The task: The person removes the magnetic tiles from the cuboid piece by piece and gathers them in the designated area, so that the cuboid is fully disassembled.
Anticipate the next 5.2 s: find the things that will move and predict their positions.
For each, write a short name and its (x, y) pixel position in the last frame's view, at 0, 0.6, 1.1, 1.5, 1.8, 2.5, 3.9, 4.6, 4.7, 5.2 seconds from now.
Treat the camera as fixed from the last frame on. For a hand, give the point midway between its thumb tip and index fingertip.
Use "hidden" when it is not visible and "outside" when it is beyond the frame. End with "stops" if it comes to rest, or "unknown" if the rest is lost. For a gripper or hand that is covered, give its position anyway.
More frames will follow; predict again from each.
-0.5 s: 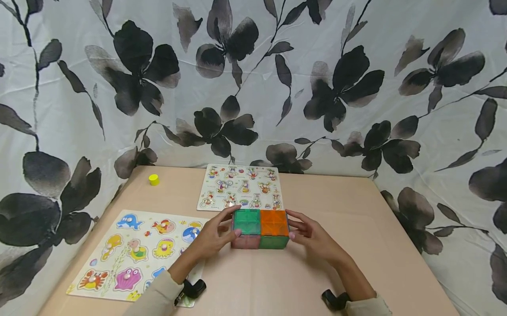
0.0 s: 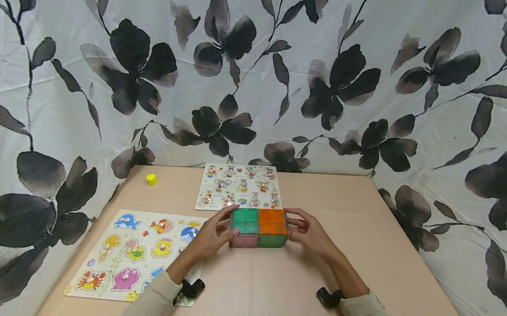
blue magnetic tile: (286, 226) (290, 228) (299, 216) (297, 193) (292, 187) (289, 188) stops
orange magnetic tile: (273, 221) (273, 221) (273, 221) (273, 221) (273, 221) (273, 221) (271, 221) (279, 204) (286, 199) (307, 186)
right hand: (284, 222) (292, 229) (308, 216) (305, 195) (300, 188) (296, 186) (276, 222) (289, 204) (295, 200) (316, 188)

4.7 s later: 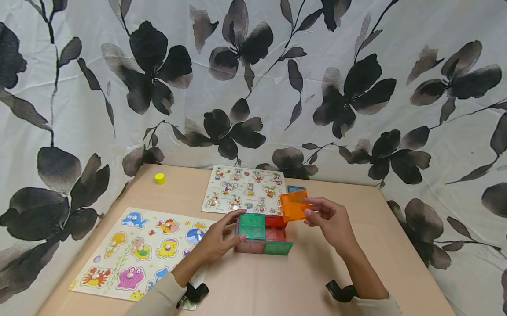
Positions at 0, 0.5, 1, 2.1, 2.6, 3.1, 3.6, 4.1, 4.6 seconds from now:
orange magnetic tile: (295, 206) (316, 194) (323, 191) (325, 198) stops
green magnetic tile: (278, 248) (278, 248) (278, 248) (278, 248) (278, 248) (278, 248) (278, 250) (287, 252) (303, 237)
right hand: (304, 208) (326, 196) (332, 193) (331, 197) (306, 211) (285, 245) (283, 251) (289, 247) (307, 231)

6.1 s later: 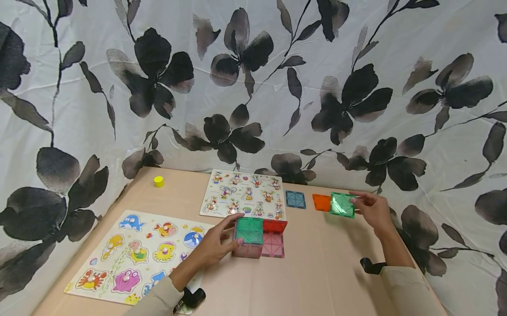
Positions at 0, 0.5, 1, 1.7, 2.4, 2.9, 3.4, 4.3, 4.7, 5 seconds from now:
red magnetic tile: (275, 226) (275, 226) (275, 226) (275, 226) (275, 226) (274, 226) (275, 223) (302, 218) stops
right hand: (352, 197) (357, 193) (361, 195) (358, 195) (314, 206) (281, 225) (283, 219) (311, 210) (309, 212) (307, 213)

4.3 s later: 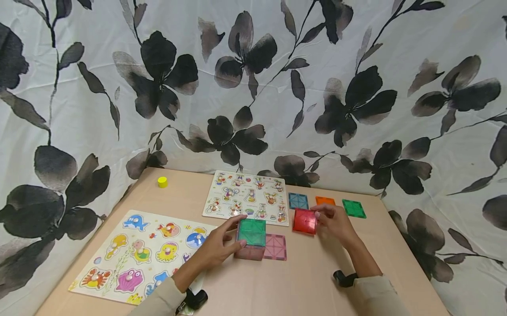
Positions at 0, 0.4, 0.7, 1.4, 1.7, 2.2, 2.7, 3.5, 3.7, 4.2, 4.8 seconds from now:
pink magnetic tile: (275, 247) (275, 247) (275, 247) (275, 247) (275, 247) (277, 248) (293, 245) (334, 226) stops
right hand: (314, 213) (312, 214) (310, 216) (283, 237) (275, 249) (280, 249) (299, 240) (338, 216) (339, 216) (339, 217) (293, 228)

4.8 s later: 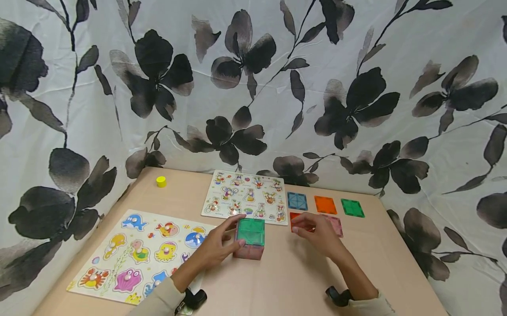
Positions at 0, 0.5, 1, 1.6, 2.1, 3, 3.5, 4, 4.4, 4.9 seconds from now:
green magnetic tile: (251, 232) (251, 232) (252, 229) (279, 217) (310, 215) (358, 229) (359, 233) stops
right hand: (291, 228) (255, 238) (256, 232) (286, 222) (320, 218) (367, 231) (370, 231) (308, 230) (256, 259) (257, 260)

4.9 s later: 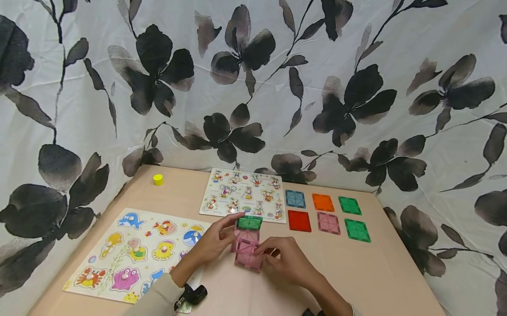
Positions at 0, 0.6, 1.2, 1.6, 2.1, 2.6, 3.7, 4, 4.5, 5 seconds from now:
pink magnetic tile: (250, 256) (291, 246) (293, 247) (293, 247) (293, 247) (293, 247) (293, 247) (293, 247) (293, 247) hidden
green magnetic tile: (250, 223) (250, 223) (250, 223) (250, 223) (250, 221) (264, 215) (329, 247) stops
left hand: (240, 225) (240, 225) (240, 225) (240, 226) (240, 227) (241, 228) (241, 227) (241, 227) (238, 226) (228, 233)
right hand: (257, 258) (297, 239) (302, 237) (270, 235) (255, 228) (270, 217) (336, 241) (335, 245) (323, 243) (260, 243)

